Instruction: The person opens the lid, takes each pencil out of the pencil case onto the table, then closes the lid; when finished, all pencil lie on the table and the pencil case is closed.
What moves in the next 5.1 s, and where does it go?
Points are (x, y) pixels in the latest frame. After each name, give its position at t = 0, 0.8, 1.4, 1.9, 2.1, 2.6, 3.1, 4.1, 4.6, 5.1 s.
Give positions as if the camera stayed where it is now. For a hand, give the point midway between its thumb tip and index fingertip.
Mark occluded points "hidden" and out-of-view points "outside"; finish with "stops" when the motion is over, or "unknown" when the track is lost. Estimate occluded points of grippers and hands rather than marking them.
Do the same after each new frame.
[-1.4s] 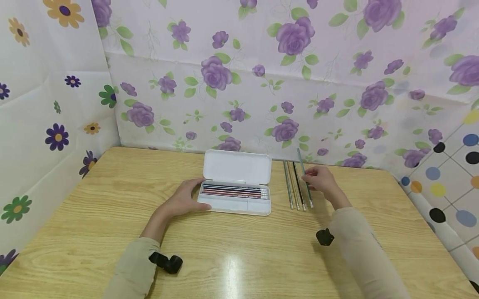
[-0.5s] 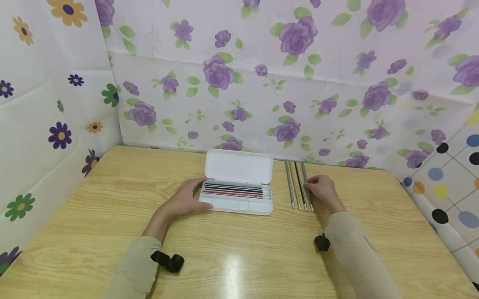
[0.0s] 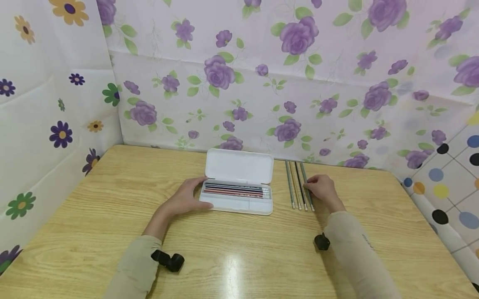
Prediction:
red striped pencil: (236, 194) (236, 194) (236, 194) (236, 194) (236, 194) (232, 194) (232, 193) (249, 166) (270, 162) (296, 169)
right hand: (301, 183) (295, 174) (259, 183) (244, 190) (241, 192) (241, 195) (242, 196) (252, 174) (268, 167) (290, 169)

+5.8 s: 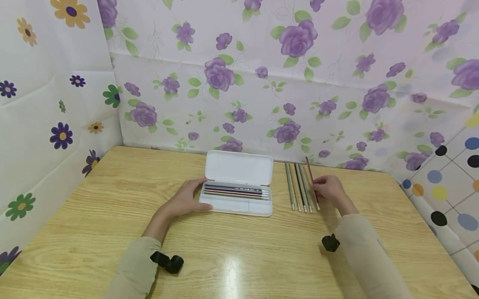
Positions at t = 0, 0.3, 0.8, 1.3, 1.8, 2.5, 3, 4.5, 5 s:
red striped pencil: (312, 183) (313, 186) (312, 187) (305, 191) stops
dark red pencil: (234, 193) (234, 193) (234, 193) (234, 193) (234, 193) (234, 193) (231, 193) (239, 170) (256, 166)
right hand: (307, 184) (307, 188) (306, 188) (308, 185) (282, 179) (246, 187) (242, 191) (246, 180) (256, 173)

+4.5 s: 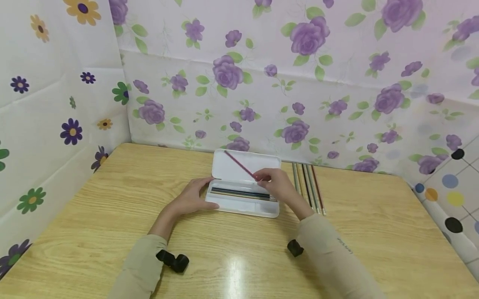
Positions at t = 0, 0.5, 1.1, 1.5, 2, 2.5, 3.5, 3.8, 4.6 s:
dark red pencil: (245, 169) (264, 166) (292, 166) (309, 167) (325, 174) (329, 188) stops
right hand: (253, 180) (262, 173) (288, 172) (304, 174) (318, 179) (321, 189) (319, 189) (320, 186) (293, 180)

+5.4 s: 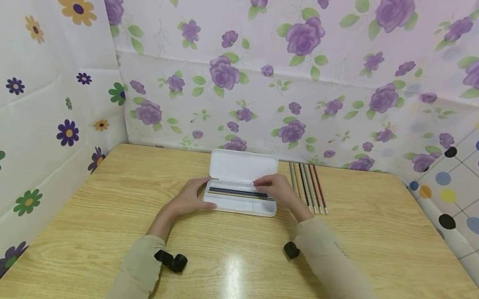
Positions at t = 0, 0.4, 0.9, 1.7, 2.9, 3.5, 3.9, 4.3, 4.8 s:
dark blue pencil: (239, 191) (239, 191) (237, 191) (237, 188) (242, 186) (275, 159) (294, 160) (312, 167) (325, 178)
right hand: (252, 185) (245, 190) (244, 192) (245, 188) (252, 186) (274, 168) (291, 167) (307, 169) (319, 179)

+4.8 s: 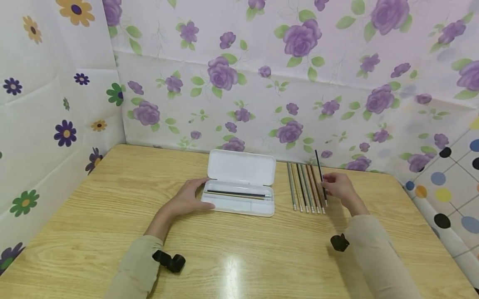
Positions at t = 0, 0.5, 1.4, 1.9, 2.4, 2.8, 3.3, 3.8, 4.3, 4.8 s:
dark blue pencil: (321, 178) (323, 186) (325, 190) stops
right hand: (317, 179) (318, 187) (318, 189) (316, 181) (293, 174) (266, 182) (247, 188) (242, 192) (241, 193) (242, 189)

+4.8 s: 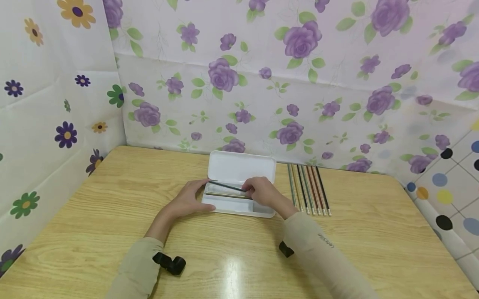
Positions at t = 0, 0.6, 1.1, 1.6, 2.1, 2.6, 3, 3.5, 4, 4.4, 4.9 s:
black striped pencil: (236, 189) (242, 175) (260, 170) (286, 170) (308, 174) (329, 181) (332, 190) (330, 192) (329, 192) (328, 186) (328, 186)
right hand: (242, 190) (247, 182) (260, 176) (283, 172) (304, 173) (321, 180) (325, 188) (323, 190) (324, 189) (322, 184) (294, 180)

